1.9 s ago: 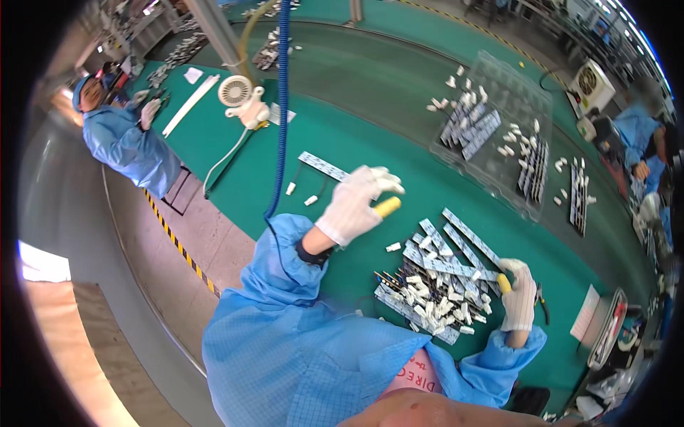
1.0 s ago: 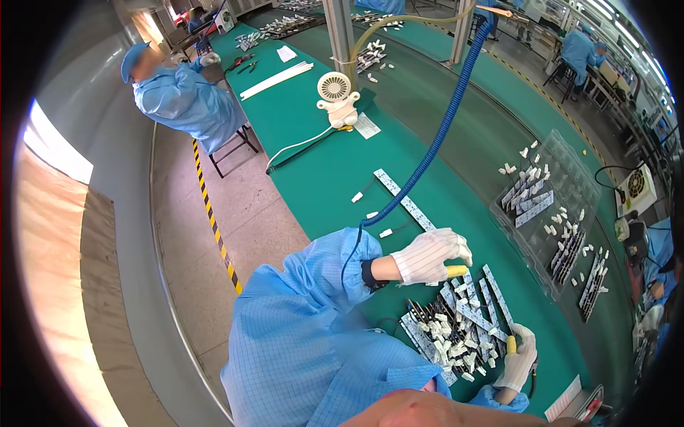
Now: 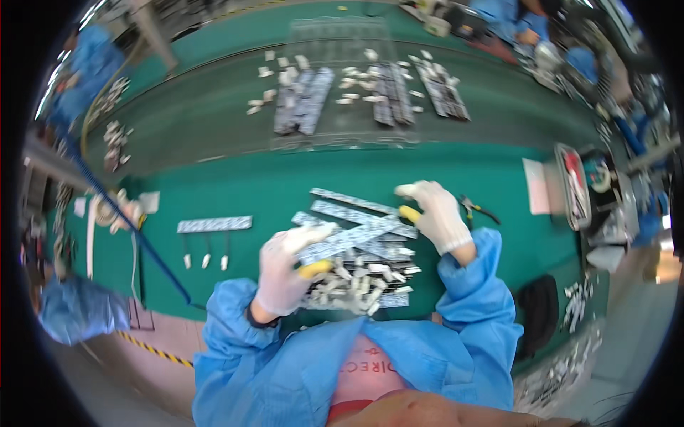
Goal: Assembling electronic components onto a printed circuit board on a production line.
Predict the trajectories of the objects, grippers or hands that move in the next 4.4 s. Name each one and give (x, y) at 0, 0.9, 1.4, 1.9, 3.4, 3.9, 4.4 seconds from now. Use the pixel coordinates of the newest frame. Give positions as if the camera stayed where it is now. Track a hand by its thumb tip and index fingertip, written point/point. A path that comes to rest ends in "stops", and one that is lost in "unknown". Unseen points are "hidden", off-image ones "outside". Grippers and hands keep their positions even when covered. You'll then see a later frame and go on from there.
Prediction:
light blue LED circuit board strip with white connectors: (349, 238) (295, 231) (317, 224) (313, 231) (380, 249) (384, 248) (373, 252)
bundle of circuit board strips with white connectors: (441, 89) (441, 89) (425, 80) (454, 98) (370, 187) stops
left hand: (327, 260)/(320, 233) (214, 212)/(230, 192) (239, 205)/(258, 191) (220, 221)/(243, 198) (319, 283)/(311, 245) (321, 285)/(311, 248) (314, 283)/(305, 253)
right hand: (406, 212)/(402, 196) (408, 174)/(411, 145) (432, 104)/(436, 91) (467, 114)/(457, 101) (447, 229)/(443, 207) (455, 230)/(445, 209) (459, 244)/(439, 213)

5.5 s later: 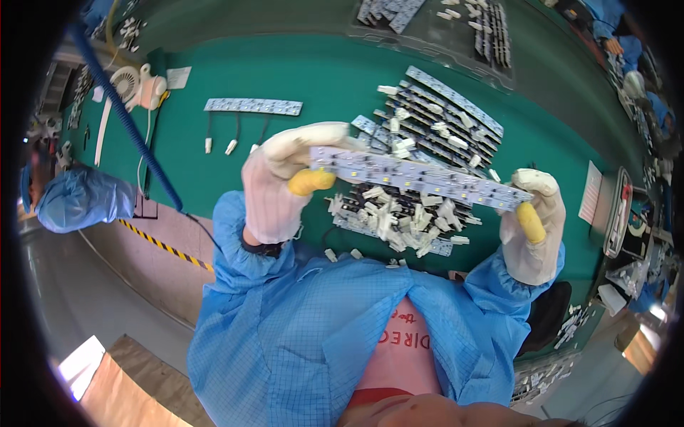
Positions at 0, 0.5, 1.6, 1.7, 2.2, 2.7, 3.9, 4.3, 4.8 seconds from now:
light blue LED circuit board strip with white connectors: (421, 177) (420, 174) (392, 180) (392, 180) (395, 179) (414, 182) (421, 212) (418, 209) (421, 183)
left hand: (338, 173)/(339, 128) (325, 163)/(321, 116) (360, 192)/(352, 111) (360, 200)/(352, 115) (374, 193)/(376, 134) (350, 190)/(347, 143) (390, 227)/(388, 200) (381, 210)/(414, 174) (360, 184)/(369, 139)
right hand: (529, 217)/(519, 174) (529, 217)/(514, 175) (499, 200)/(494, 173) (498, 199)/(494, 172) (501, 200)/(497, 170) (520, 218)/(519, 169) (467, 249)/(484, 240) (455, 265)/(460, 255) (522, 196)/(518, 180)

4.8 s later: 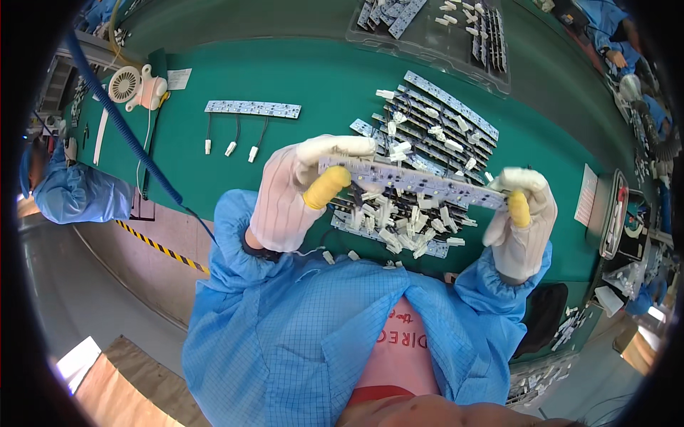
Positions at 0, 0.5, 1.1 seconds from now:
light blue LED circuit board strip with white connectors: (415, 183) (418, 182) (428, 177)
left hand: (355, 184)/(363, 140) (357, 191)/(351, 141) (362, 201)/(357, 145)
right hand: (514, 193)/(510, 178) (509, 178)/(497, 170) (536, 192)/(520, 162)

